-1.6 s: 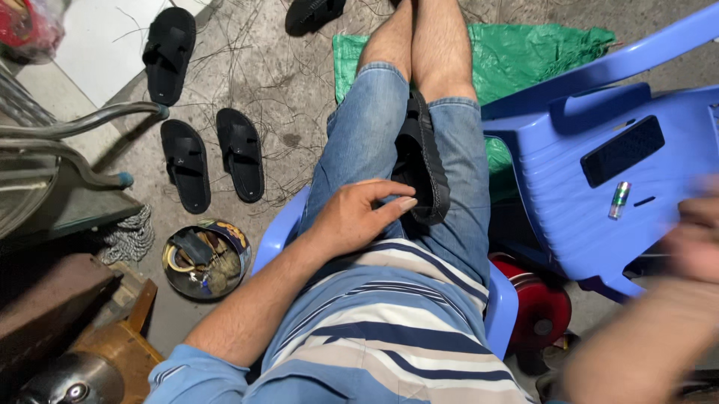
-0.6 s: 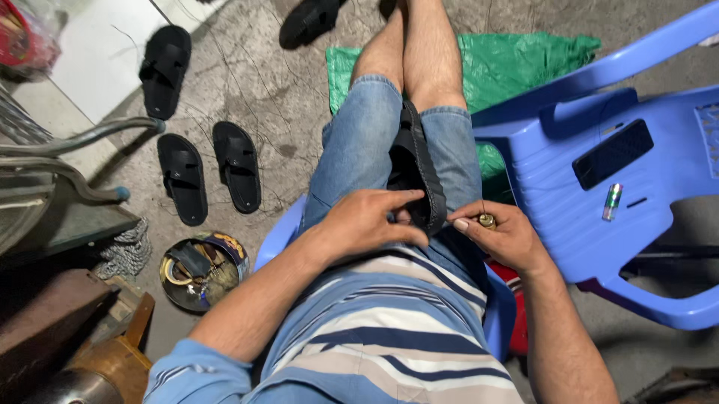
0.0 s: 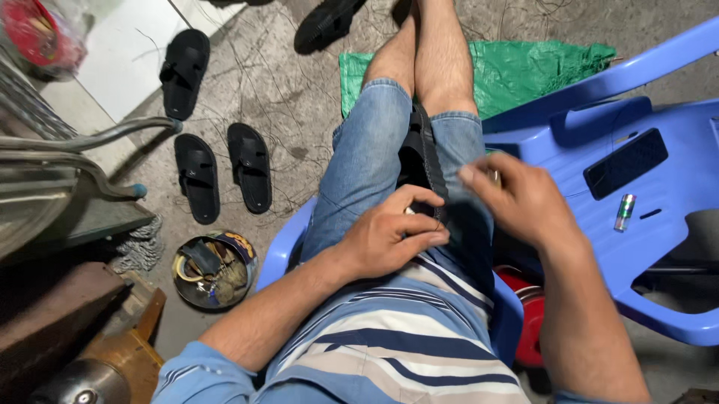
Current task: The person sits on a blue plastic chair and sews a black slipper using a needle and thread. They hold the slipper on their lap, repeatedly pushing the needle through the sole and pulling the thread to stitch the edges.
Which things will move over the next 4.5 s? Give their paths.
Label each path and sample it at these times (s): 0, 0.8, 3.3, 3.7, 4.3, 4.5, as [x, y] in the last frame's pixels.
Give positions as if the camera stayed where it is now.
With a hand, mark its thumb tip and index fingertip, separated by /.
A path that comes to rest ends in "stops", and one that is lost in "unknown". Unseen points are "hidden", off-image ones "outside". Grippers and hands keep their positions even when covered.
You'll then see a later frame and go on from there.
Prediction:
black slipper: [422, 159] [542, 54] [462, 82] stops
brass-handled sewing awl: [494, 177] [526, 146] [481, 160] stops
black sewing thread: [449, 218] [404, 172] [404, 172] [404, 172] hidden hidden
left hand: [444, 242]/[448, 233] [92, 213]/[89, 213] unknown
right hand: [455, 190]/[462, 180] [498, 130]/[505, 129] [455, 153]/[466, 128] [460, 149]/[465, 123] [451, 151]/[466, 124] [450, 154]/[468, 125]

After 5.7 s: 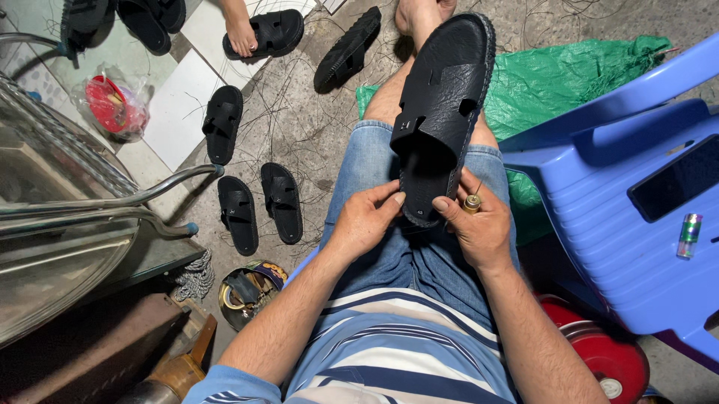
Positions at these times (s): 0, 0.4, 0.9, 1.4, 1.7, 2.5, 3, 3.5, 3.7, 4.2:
black slipper: [443, 119] [446, 119] [471, 111] [436, 147] [422, 197] [409, 186] [408, 184] [412, 182] [412, 177] [413, 175]
brass-handled sewing awl: [473, 202] [478, 200] [490, 199] [476, 208] [453, 230] [458, 211] [447, 259] [451, 258] [458, 253] [457, 249]
left hand: [402, 197]/[399, 183] [403, 197]/[399, 183] [416, 224]/[408, 174] [425, 263]/[432, 249] [389, 278]/[392, 277] [425, 269]/[420, 228] [427, 265]/[425, 227] [433, 265]/[433, 227] [443, 260]/[442, 224] [447, 260]/[447, 220]
right hand: [433, 200]/[454, 162] [448, 196]/[457, 166] [464, 197]/[469, 182] [446, 207]/[469, 176] [420, 233]/[445, 192] [461, 218]/[449, 197] [462, 276]/[446, 259] [468, 280]/[450, 258] [472, 273]/[453, 252] [468, 259]/[454, 250]

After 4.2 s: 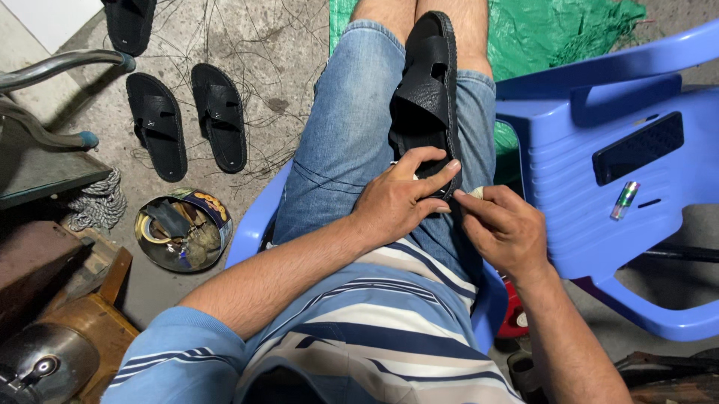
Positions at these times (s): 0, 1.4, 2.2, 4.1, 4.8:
black slipper: [427, 105] [438, 120] [434, 115] [420, 124] [431, 118]
brass-handled sewing awl: [461, 198] [450, 208] [462, 213] [529, 225] [482, 217]
black sewing thread: [328, 182] [413, 204] [441, 205] [470, 208] [503, 194]
left hand: [448, 208]/[458, 164] [418, 224]/[412, 220] [434, 211]/[458, 195] [393, 216]/[399, 200] [421, 202]/[432, 187]
right hand: [469, 209]/[459, 198] [461, 224]/[451, 204] [465, 242]/[451, 215] [531, 211]/[537, 190] [450, 213]/[450, 203]

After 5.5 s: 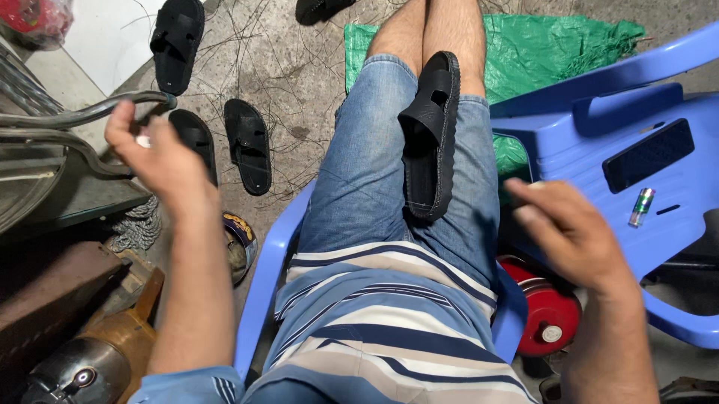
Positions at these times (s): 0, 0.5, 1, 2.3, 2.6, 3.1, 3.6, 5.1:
brass-handled sewing awl: [515, 195] [450, 207] [462, 205] [444, 213] [444, 211] [493, 230] [489, 230] [482, 216]
black sewing thread: [354, 185] [338, 179] [338, 179] [418, 208] [424, 201] [464, 221] [451, 214] [537, 193]
left hand: [175, 122]/[153, 104] [426, 221]/[431, 169] [446, 213]/[450, 170] [424, 231]/[429, 228] [425, 201]/[428, 189] [434, 207]/[456, 197] [416, 226]/[436, 185] [427, 221]/[433, 190]
right hand: [526, 214]/[512, 184] [464, 220]/[448, 205] [477, 221]/[456, 205] [454, 232]/[442, 214] [450, 230]/[443, 211] [506, 251]/[489, 217] [463, 227]/[462, 237] [453, 217]/[450, 211]

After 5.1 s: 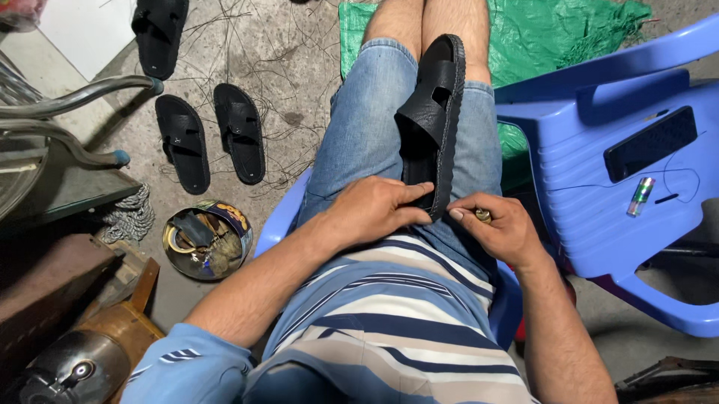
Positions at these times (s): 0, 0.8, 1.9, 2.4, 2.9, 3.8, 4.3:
black slipper: [431, 123] [427, 130] [435, 117] [454, 104] [450, 104] [447, 118] [440, 118]
brass-handled sewing awl: [482, 214] [467, 202] [454, 203] [480, 207] [478, 203] [459, 216] [464, 220]
black sewing thread: [539, 193] [318, 189] [337, 184] [337, 184] [337, 184] [443, 215] [444, 210]
left hand: [426, 221]/[432, 188] [120, 154]/[88, 137] [439, 214]/[446, 169] [461, 217]/[474, 175] [459, 215]/[470, 173] [441, 217]/[450, 209] [433, 210]/[456, 193]
right hand: [452, 215]/[449, 209] [484, 221]/[466, 194] [464, 215]/[452, 204] [482, 210]/[477, 201] [477, 211]/[475, 199] [454, 225]/[446, 211] [485, 240]/[465, 213]

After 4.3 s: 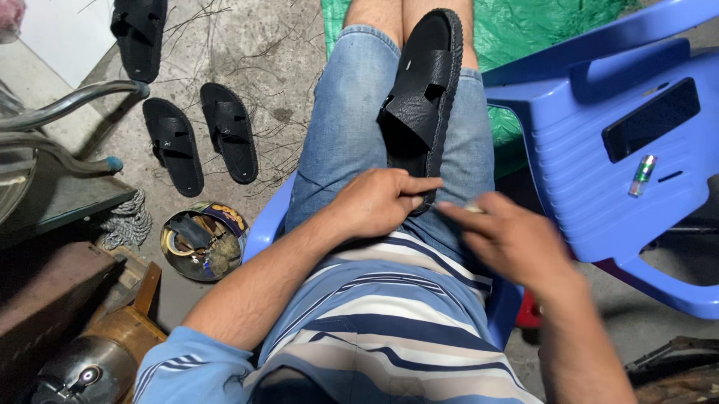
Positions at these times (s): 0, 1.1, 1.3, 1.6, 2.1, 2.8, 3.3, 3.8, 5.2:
brass-handled sewing awl: [452, 212] [486, 218] [471, 219] [469, 217] [561, 205] [481, 200] [470, 207] [494, 180] [441, 193]
black sewing thread: [430, 203] [444, 212] [433, 215] [433, 213] [475, 199] [450, 196] [441, 200] [332, 188] [323, 184]
left hand: [417, 204]/[441, 185] [412, 224]/[422, 178] [402, 216]/[412, 173] [389, 220]/[400, 178] [389, 197]/[397, 179] [377, 231]/[391, 236] [403, 205]/[416, 189] [201, 119]/[215, 124] [429, 202]/[436, 161]
right hand: [474, 232]/[453, 205] [461, 216]/[461, 203] [446, 217]/[448, 213] [440, 224]/[441, 226] [575, 168]/[580, 174] [447, 202]/[446, 195] [445, 207]/[441, 203] [503, 198]/[480, 172] [450, 202]/[440, 192]

